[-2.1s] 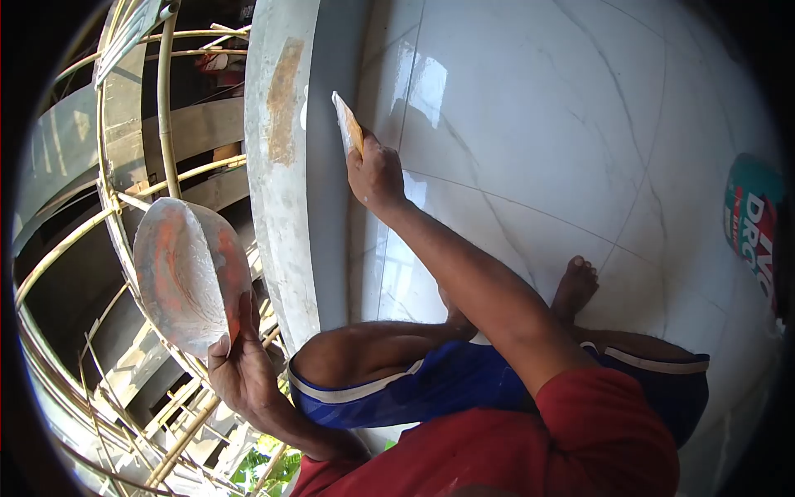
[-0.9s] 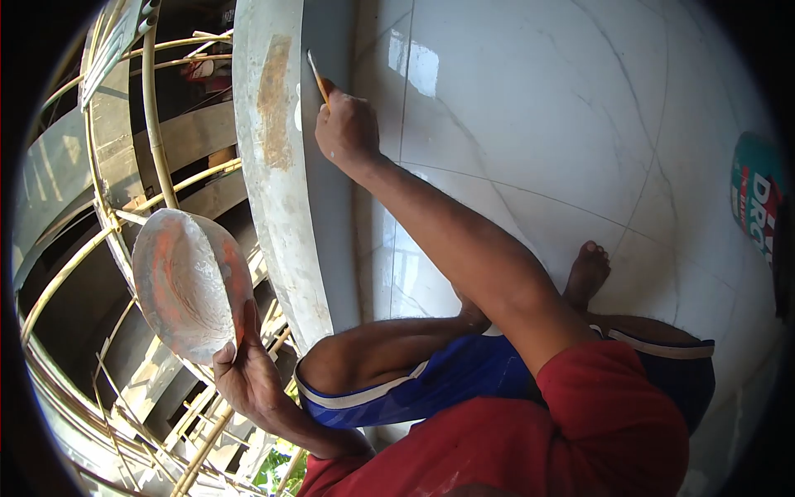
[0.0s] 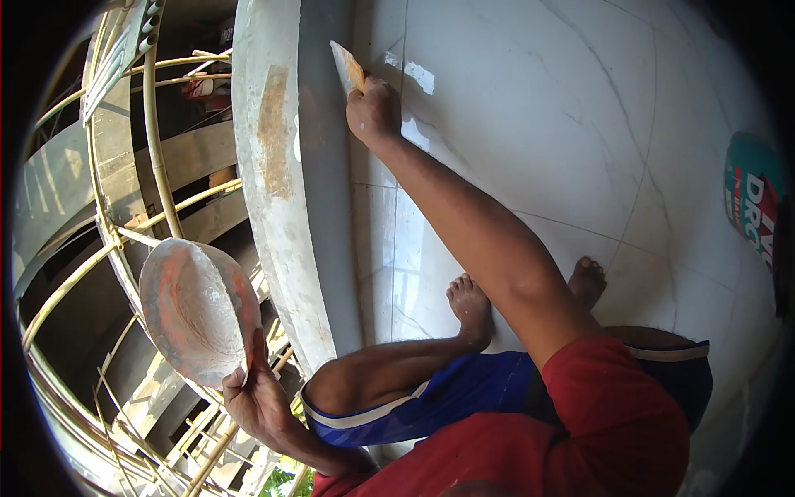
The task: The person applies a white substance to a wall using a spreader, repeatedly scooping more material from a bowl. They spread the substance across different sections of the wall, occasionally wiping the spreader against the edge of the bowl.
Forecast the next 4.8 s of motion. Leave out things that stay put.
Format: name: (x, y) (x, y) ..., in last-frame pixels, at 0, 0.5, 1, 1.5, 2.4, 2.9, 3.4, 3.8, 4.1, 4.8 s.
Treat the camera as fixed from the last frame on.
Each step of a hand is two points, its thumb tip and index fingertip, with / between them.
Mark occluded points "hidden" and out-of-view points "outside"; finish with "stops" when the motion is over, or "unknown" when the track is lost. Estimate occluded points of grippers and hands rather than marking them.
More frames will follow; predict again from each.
orange plastic bowl of white putty: hidden (194, 293) (194, 294) (194, 295) (197, 297) (195, 286) (190, 307) (206, 347) (220, 386) (227, 401)
yellow-orange plastic spreader: (348, 70) (328, 115) (325, 102) (332, 102) (341, 22) (348, 8) (329, 98) (357, 224) (351, 248) (338, 258)
right hand: (353, 89)/(354, 81) (347, 134)/(340, 120) (342, 120)/(334, 106) (347, 123)/(346, 115) (346, 40)/(350, 35) (354, 22)/(354, 13) (335, 111)/(333, 96) (365, 237)/(362, 227) (354, 262)/(354, 245) (346, 271)/(345, 256)

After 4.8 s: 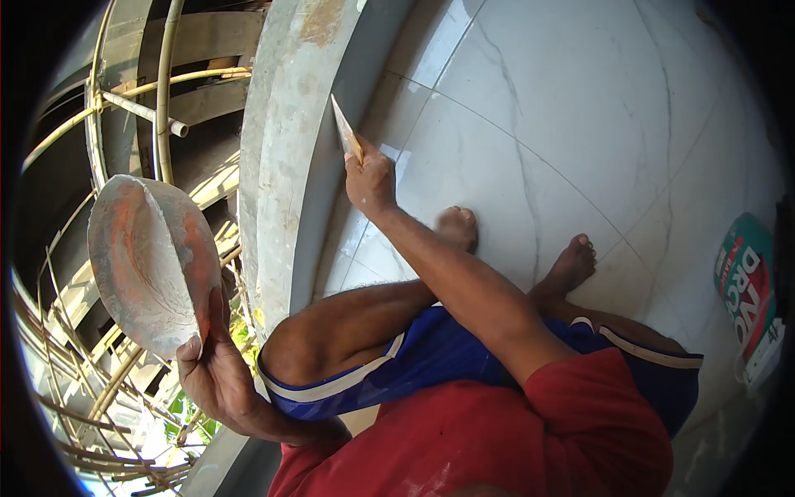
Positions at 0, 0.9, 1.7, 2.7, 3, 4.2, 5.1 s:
orange plastic bowl of white putty: (154, 266) (154, 247) (157, 242) (392, 79) (424, 82) (364, 111) (382, 109)
yellow-orange plastic spreader: (347, 132) (354, 120) (365, 126) (453, 84) (446, 101) (400, 153) (424, 155)
left hand: (194, 350)/(195, 285) (185, 323)/(194, 266) (186, 330)/(190, 269) (357, 149)/(335, 89) (390, 149)/(370, 90) (342, 182)/(325, 132) (359, 179)/(338, 124)
right hand: (351, 149)/(355, 134) (357, 140)/(354, 118) (365, 147)/(370, 129) (495, 92)/(482, 78) (484, 107)/(479, 100) (412, 142)/(399, 118) (428, 147)/(423, 124)

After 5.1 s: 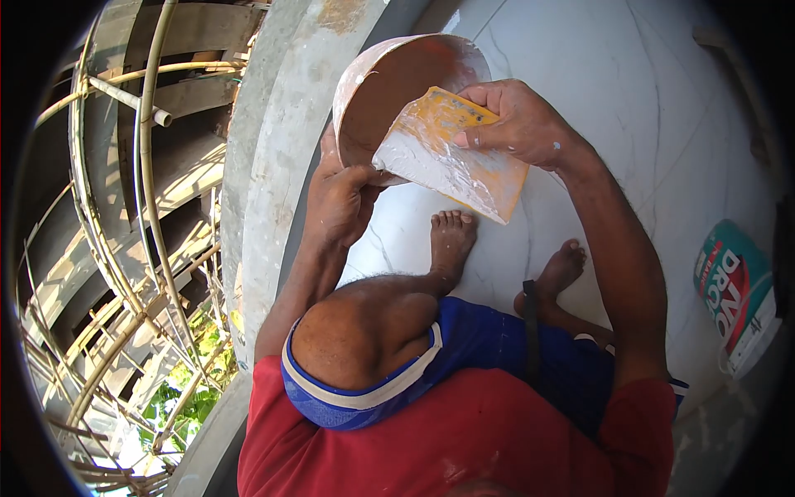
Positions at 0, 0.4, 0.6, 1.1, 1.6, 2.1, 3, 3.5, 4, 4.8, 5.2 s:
orange plastic bowl of white putty: (407, 102) (272, 152) (187, 214) (174, 227) (171, 220) (172, 220) (175, 220) (176, 212) (145, 226) (256, 251) (287, 370)
yellow-orange plastic spreader: (450, 152) (484, 94) (407, 122) (356, 115) (335, 138) (366, 92) (337, 119) (361, 136) (343, 163) (252, 254) (313, 384)
left hand: (380, 171)/(357, 113) (264, 228)/(251, 185) (213, 296)/(193, 249) (207, 313)/(182, 266) (205, 306)/(178, 258) unknown
right hand: (458, 144)/(449, 121) (503, 93)/(490, 73) (414, 127)/(413, 114) (351, 139)/(365, 109) (335, 168)/(348, 133) (379, 126)/(378, 99) (342, 141)/(357, 111) (370, 157)/(373, 130) (367, 181)/(359, 160) (275, 234)/(269, 231) (305, 376)/(301, 371)

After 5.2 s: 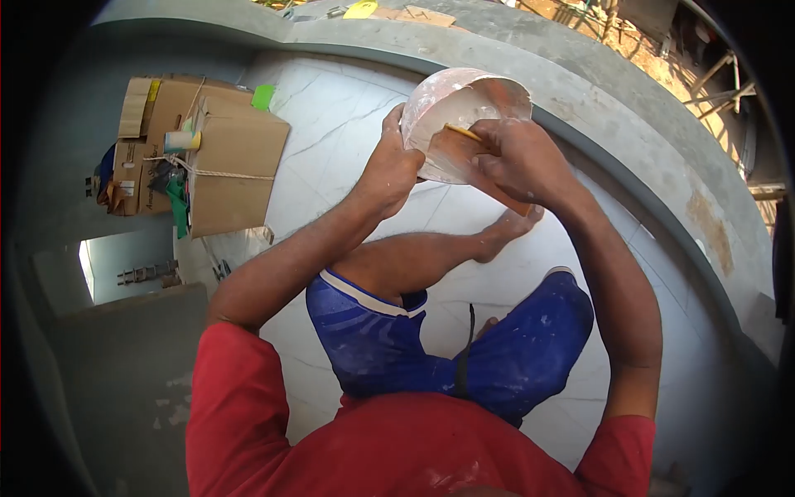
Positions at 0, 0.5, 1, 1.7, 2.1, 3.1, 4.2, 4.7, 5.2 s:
orange plastic bowl of white putty: (463, 122) (398, 158) (295, 184) (251, 266) (274, 287) (312, 297) (344, 265) (342, 242) (358, 242)
yellow-orange plastic spreader: (470, 162) (440, 182) (576, 212) (477, 84) (475, 73) (470, 72) (506, 69) (516, 92) (432, 179)
left hand: (424, 161)/(413, 107) (365, 198)/(357, 157) (287, 222)/(293, 199) (252, 296)/(257, 292) (274, 314)/(279, 310) (402, 299)/(400, 295) (388, 291)/(392, 299) (330, 277)/(336, 264) (349, 274)/(353, 258)
right hand: (489, 159)/(479, 147) (449, 177)/(447, 167) (588, 212)/(589, 204) (472, 85)/(469, 73) (488, 95)/(472, 90) (482, 92)/(470, 83) (523, 95)/(515, 85) (529, 123)/(528, 114) (425, 173)/(426, 165)

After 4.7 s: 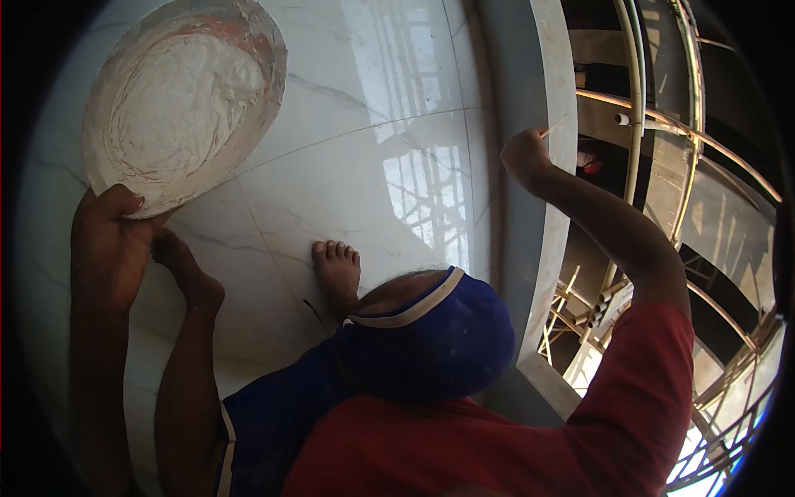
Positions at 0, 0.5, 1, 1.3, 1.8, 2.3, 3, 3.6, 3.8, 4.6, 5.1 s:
orange plastic bowl of white putty: (185, 106) (234, 135) (119, 220) (90, 214) (87, 215) (85, 216) (80, 213) (80, 211) (82, 214) (107, 229) (105, 245)
yellow-orange plastic spreader: (543, 134) (441, 138) (449, 78) (452, 66) (418, 61) (453, 157) (517, 193) (553, 209) (486, 234) (555, 197) (555, 229)
left hand: (129, 197)/(141, 149) (190, 219)/(187, 156) (108, 320)/(104, 252) (82, 311)/(79, 254) unknown
right hand: (520, 160)/(525, 153) (453, 130)/(445, 110) (464, 73)/(467, 65) (468, 62)/(472, 59) (438, 54)/(439, 50) (469, 156)/(463, 135) (527, 209)/(529, 206) (565, 234)/(560, 227) (502, 244)/(503, 235) (530, 221)/(535, 208) (535, 253)/(538, 237)

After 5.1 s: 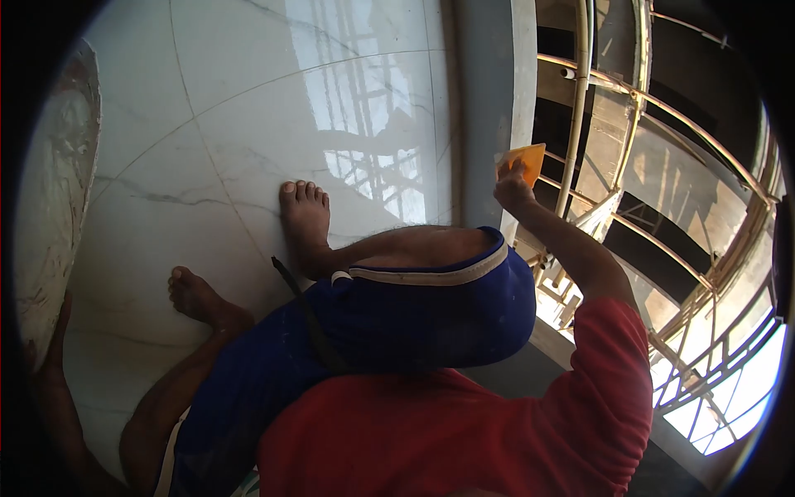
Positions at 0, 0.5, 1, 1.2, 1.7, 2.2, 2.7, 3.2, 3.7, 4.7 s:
orange plastic bowl of white putty: (56, 199) (54, 199) (64, 171) (69, 161) (97, 153) (94, 126) (92, 138) (83, 158) (88, 154) (86, 149)
yellow-orange plastic spreader: (522, 164) (527, 176) (523, 173) (527, 135) (480, 145) (158, 128) (164, 163) (524, 109) (533, 162) (519, 137)
right hand: (504, 186)/(505, 172) (498, 192)/(503, 183) (504, 190)/(503, 171) (507, 150)/(508, 131) (487, 143)/(486, 132) (228, 97)/(175, 91) (144, 133)/(127, 111) (536, 117)/(531, 99) (516, 180)/(511, 162) (495, 150)/(498, 133)

